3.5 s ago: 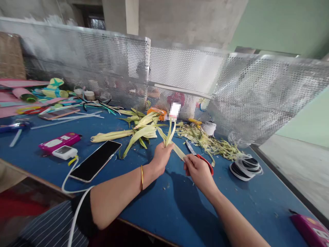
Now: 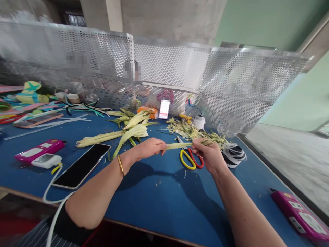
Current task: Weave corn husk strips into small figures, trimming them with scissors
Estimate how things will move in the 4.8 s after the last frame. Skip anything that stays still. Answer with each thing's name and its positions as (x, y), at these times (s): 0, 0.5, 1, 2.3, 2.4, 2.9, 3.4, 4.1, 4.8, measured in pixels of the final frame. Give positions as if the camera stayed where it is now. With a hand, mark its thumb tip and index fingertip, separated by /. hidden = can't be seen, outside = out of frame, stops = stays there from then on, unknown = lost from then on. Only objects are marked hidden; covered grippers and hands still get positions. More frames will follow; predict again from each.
bunch of corn husk strips: (178, 145) (168, 149) (173, 153) (167, 147) (152, 154) (148, 159) (149, 165) (154, 174) (152, 166)
scissors with red and yellow handles: (187, 154) (187, 154) (187, 154) (187, 154) (187, 154) (187, 154) (187, 154) (187, 154) (193, 164)
black and white spool of thread: (234, 155) (234, 155) (234, 155) (234, 155) (234, 155) (234, 155) (229, 156) (217, 151) (217, 151)
piece of thin white thread: hidden hidden hidden hidden hidden hidden (218, 167) (180, 159) (173, 150)
left hand: (169, 145)/(163, 155) (164, 134)/(164, 144) (177, 154)/(172, 161) (169, 147)/(169, 153) (166, 143)/(166, 148) (165, 140)/(165, 146) (169, 148)/(169, 153) (177, 161)/(176, 166) (166, 149)/(166, 150)
right hand: (192, 140)/(193, 142) (186, 143)/(189, 146) (174, 150)/(176, 153) (188, 142)/(186, 145) (203, 139)/(201, 140) (217, 144)/(215, 149) (210, 175)/(206, 177) (169, 182)/(167, 185) (203, 175)/(197, 157)

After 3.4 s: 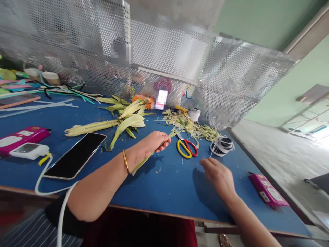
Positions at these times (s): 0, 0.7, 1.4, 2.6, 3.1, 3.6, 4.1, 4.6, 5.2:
bunch of corn husk strips: (150, 155) (154, 163) (151, 156) (151, 156) (151, 154) (150, 155) (151, 156) (153, 156) (154, 156)
scissors with red and yellow handles: (185, 144) (185, 144) (189, 154) (199, 163) (196, 172) stops
black and white spool of thread: (223, 146) (212, 142) (212, 142) (212, 142) (211, 142) (217, 140) (221, 144) (224, 142) (224, 142)
piece of thin white thread: (211, 156) (179, 149) (172, 141) (173, 144) (173, 144) (173, 144) (174, 142) (172, 145) (173, 146)
left hand: (169, 139)/(169, 143) (176, 151)/(175, 155) (164, 139)/(165, 141) (166, 138)/(165, 140) (165, 138)/(165, 140) (166, 139)/(166, 141) (167, 139)/(167, 141) (171, 141)/(170, 145) (173, 141)/(172, 146)
right hand: (204, 163)/(200, 164) (168, 170)/(165, 173) (197, 163)/(192, 147) (192, 158)/(194, 158) (204, 134)/(218, 137) (220, 140)/(212, 132) (213, 134)/(217, 130) (171, 143)/(170, 146) (174, 143)/(176, 148)

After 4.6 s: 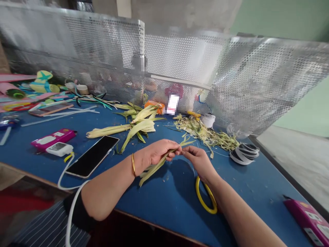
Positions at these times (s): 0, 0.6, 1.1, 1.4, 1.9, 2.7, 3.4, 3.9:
bunch of corn husk strips: (161, 162) (161, 163) (160, 159) (168, 152) (158, 150) (153, 149) (171, 153) (151, 149)
piece of thin white thread: (181, 152) (183, 153) (184, 151) (186, 149) (189, 151) (181, 152) (190, 155) (181, 154)
left hand: (181, 148)/(179, 152) (183, 147)/(181, 153) (181, 145)/(183, 151) (180, 146)/(181, 153) (181, 155)/(180, 159) (178, 148)/(176, 152) (188, 157)/(188, 162) (177, 154)/(176, 158)
right hand: (180, 150)/(180, 153) (183, 150)/(185, 156) (185, 150)/(187, 154) (189, 148)/(192, 154) (194, 146)/(194, 150) (185, 153)/(184, 160) (191, 149)/(194, 152) (185, 152)/(183, 158)

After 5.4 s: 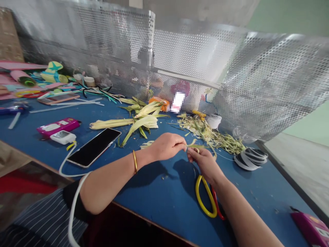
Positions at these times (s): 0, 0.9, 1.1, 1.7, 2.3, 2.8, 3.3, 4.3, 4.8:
bunch of corn husk strips: (164, 146) (153, 150) (154, 147) (176, 150) (166, 177) (170, 181) (169, 187) (163, 189) (162, 187)
piece of thin white thread: (188, 149) (182, 151) (183, 149) (182, 149) (182, 154) (180, 155) (178, 157) (179, 156) (182, 157)
left hand: (184, 145)/(185, 151) (181, 149)/(179, 155) (181, 149)/(178, 151) (180, 151)/(177, 155) (181, 155)/(177, 158) (176, 151)/(175, 156) (177, 151)/(175, 155) (183, 162)/(180, 161) (183, 160)/(181, 158)
right hand: (187, 148)/(189, 156) (185, 152)/(182, 159) (186, 151)/(185, 156) (186, 152)/(186, 157) (185, 154)/(185, 160) (184, 156)/(185, 161) (180, 159)/(184, 164) (185, 150)/(185, 152) (184, 157)/(181, 157)

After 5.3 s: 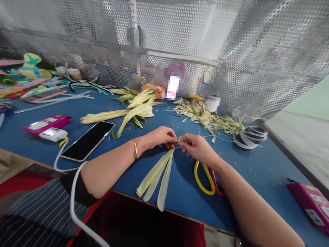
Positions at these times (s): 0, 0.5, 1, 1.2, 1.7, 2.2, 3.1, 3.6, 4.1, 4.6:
bunch of corn husk strips: (161, 171) (162, 168) (162, 168) (161, 168) (163, 167) (164, 166) (164, 164) (163, 164) (161, 168) (162, 168)
left hand: (182, 142)/(176, 140) (177, 143)/(176, 140) (172, 137)/(176, 137) (173, 137)/(175, 138) (177, 137)/(177, 139) (175, 136)/(176, 137) (174, 134)/(171, 139) (178, 130)/(176, 135) (178, 136)/(177, 141) (178, 138)/(180, 140)
right hand: (180, 144)/(181, 147) (181, 141)/(177, 139) (181, 142)/(177, 139) (181, 142)/(176, 139) (180, 142)/(177, 140) (182, 139)/(183, 142) (177, 139)/(180, 143) (177, 140)/(180, 144) (180, 143)/(182, 147) (179, 138)/(182, 143)

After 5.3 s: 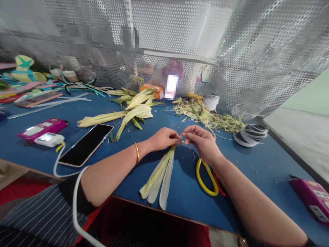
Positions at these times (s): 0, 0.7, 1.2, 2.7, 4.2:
left hand: (181, 143)/(180, 144) (181, 140)/(180, 136) (180, 140)/(178, 137) (183, 145)/(182, 145) (179, 141)/(181, 140)
right hand: (186, 133)/(185, 132) (178, 143)/(178, 142) (181, 138)/(183, 141) (182, 138)/(181, 134) (183, 139)/(180, 136)

